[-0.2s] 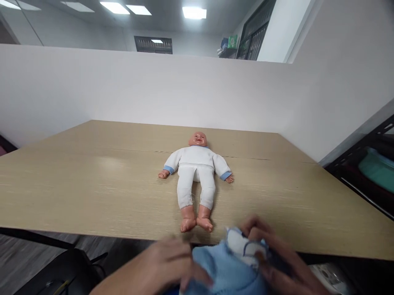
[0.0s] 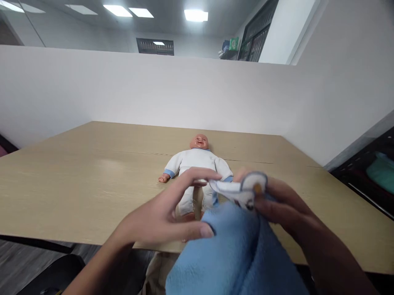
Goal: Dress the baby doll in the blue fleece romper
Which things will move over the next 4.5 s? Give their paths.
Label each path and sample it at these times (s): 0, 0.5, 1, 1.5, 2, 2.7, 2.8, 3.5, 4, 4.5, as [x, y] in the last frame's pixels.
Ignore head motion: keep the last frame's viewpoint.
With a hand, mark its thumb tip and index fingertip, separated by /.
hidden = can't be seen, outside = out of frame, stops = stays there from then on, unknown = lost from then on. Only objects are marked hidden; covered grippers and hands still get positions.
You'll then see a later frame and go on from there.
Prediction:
blue fleece romper: [234, 242] [212, 174] [219, 167] [210, 166] [197, 173] [207, 174] [206, 175] [207, 172] [214, 164] [211, 193]
left hand: [210, 231]/[218, 181] [210, 145]/[206, 147] [202, 156]/[203, 150] [200, 147]/[207, 139] [203, 141]/[206, 138] [197, 157]/[200, 157] [194, 163]/[198, 161] [179, 174]/[189, 168] [196, 167]/[197, 162] [200, 206]/[205, 186]
right hand: [250, 198]/[239, 200] [224, 143]/[224, 144] [232, 151]/[225, 146] [230, 164]/[231, 160] [216, 192]/[200, 178] [219, 196]/[198, 178] [219, 192]/[198, 172] [223, 187]/[208, 174] [228, 175]/[210, 163] [211, 199]/[206, 181]

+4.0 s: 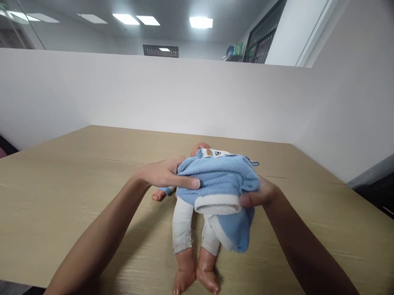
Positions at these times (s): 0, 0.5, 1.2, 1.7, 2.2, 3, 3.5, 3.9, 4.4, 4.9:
blue fleece romper: [219, 190] [215, 234] [202, 242] [198, 257] [196, 259] [196, 226] [203, 231] [210, 237] [213, 235] [214, 236]
left hand: [194, 195]/[197, 186] [199, 264]/[207, 223] [188, 226]/[190, 217] [177, 255]/[179, 252] [181, 254]/[182, 248] [171, 213]/[173, 210] [177, 226]/[180, 199] [212, 219]/[206, 211] [209, 233]/[218, 224] [206, 227]/[213, 225]
right hand: [239, 211]/[213, 186] [215, 244]/[208, 212] [203, 234]/[197, 228] [195, 249]/[190, 239] [190, 251]/[188, 245] [194, 237]/[192, 202] [214, 228]/[202, 202] [220, 219]/[212, 200] [230, 217]/[221, 211] [235, 247]/[217, 228]

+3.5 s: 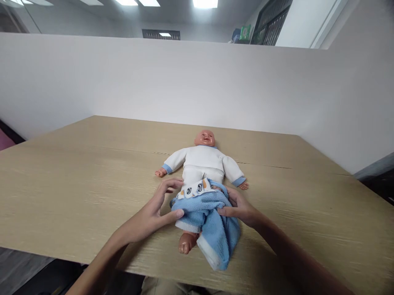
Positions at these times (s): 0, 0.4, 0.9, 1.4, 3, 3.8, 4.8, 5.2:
blue fleece romper: [207, 215] [214, 220] [217, 218] [218, 219] hidden [219, 216] [218, 234] [216, 233]
left hand: [182, 209]/[185, 185] [217, 203]/[210, 196] [213, 216]/[223, 209] [211, 211]/[217, 209] unknown
right hand: [218, 212]/[206, 188] [224, 204]/[216, 187] [234, 202]/[225, 197] [239, 229]/[221, 212] unknown

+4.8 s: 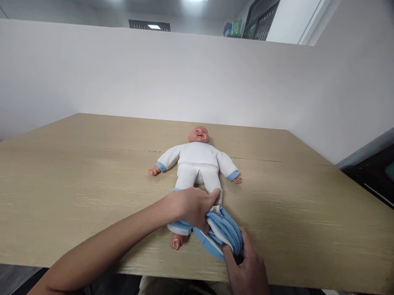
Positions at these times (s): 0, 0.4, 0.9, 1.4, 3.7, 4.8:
blue fleece romper: [214, 228] [212, 228] [212, 215] [207, 199] [196, 190] [196, 190]
left hand: [208, 237]/[215, 203] [208, 231]/[216, 201] [207, 222]/[214, 195] [201, 210]/[198, 195] [177, 168]/[181, 169] [176, 161]/[179, 162]
right hand: [224, 241]/[231, 228] [223, 238]/[227, 221] [219, 226]/[229, 206] [224, 209]/[222, 194] [218, 170]/[216, 175] [220, 168]/[219, 169]

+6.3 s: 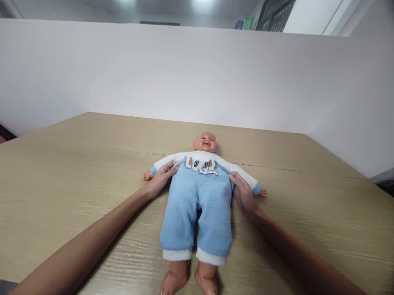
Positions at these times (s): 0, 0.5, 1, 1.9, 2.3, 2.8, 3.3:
right hand: [229, 174]/[229, 181] [229, 168]/[227, 173] [225, 175]/[221, 177] [226, 170]/[220, 168] [225, 170]/[220, 168] [226, 172]/[226, 177] [226, 172]/[227, 178]

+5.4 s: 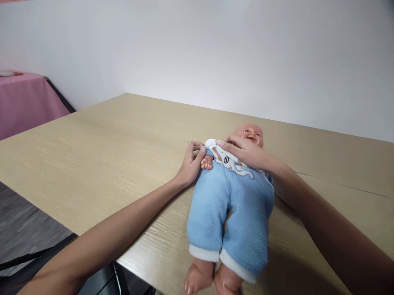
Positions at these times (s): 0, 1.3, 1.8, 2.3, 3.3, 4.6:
right hand: [218, 145]/[220, 150] [232, 146]/[231, 148] [236, 144]/[233, 146] unknown

